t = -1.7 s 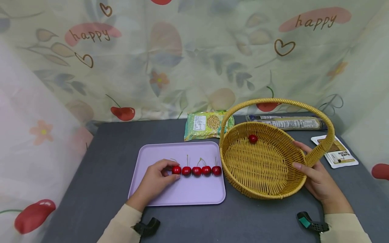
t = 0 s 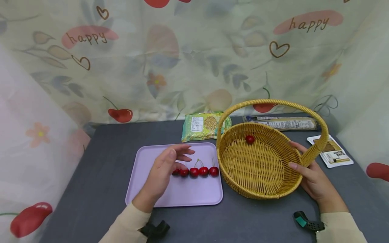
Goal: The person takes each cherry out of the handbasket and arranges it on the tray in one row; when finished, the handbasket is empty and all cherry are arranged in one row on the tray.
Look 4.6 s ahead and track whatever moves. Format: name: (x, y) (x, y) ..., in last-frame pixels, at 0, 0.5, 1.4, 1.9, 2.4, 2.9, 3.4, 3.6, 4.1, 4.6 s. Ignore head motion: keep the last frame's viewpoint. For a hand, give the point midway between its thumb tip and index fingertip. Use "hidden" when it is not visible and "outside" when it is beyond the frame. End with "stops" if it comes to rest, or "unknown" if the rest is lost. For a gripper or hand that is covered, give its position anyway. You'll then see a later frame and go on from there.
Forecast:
red cherry: (250, 140) (250, 140) (250, 140) (252, 142) (253, 146) (257, 144) (246, 144) (240, 151) (215, 160) (178, 164)
left hand: (185, 148) (226, 142) (254, 124) (257, 143) (255, 150) (265, 147) (256, 145) (250, 152) (219, 158) (183, 160)

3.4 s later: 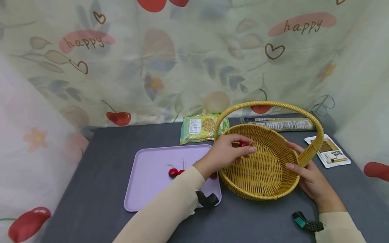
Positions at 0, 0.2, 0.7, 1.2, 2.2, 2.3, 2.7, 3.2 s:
red cherry: (244, 145) (237, 152) (212, 161) (176, 166) (160, 174) (162, 174) (163, 173) hidden
left hand: (253, 146) (248, 153) (217, 159) (181, 162) (165, 171) stops

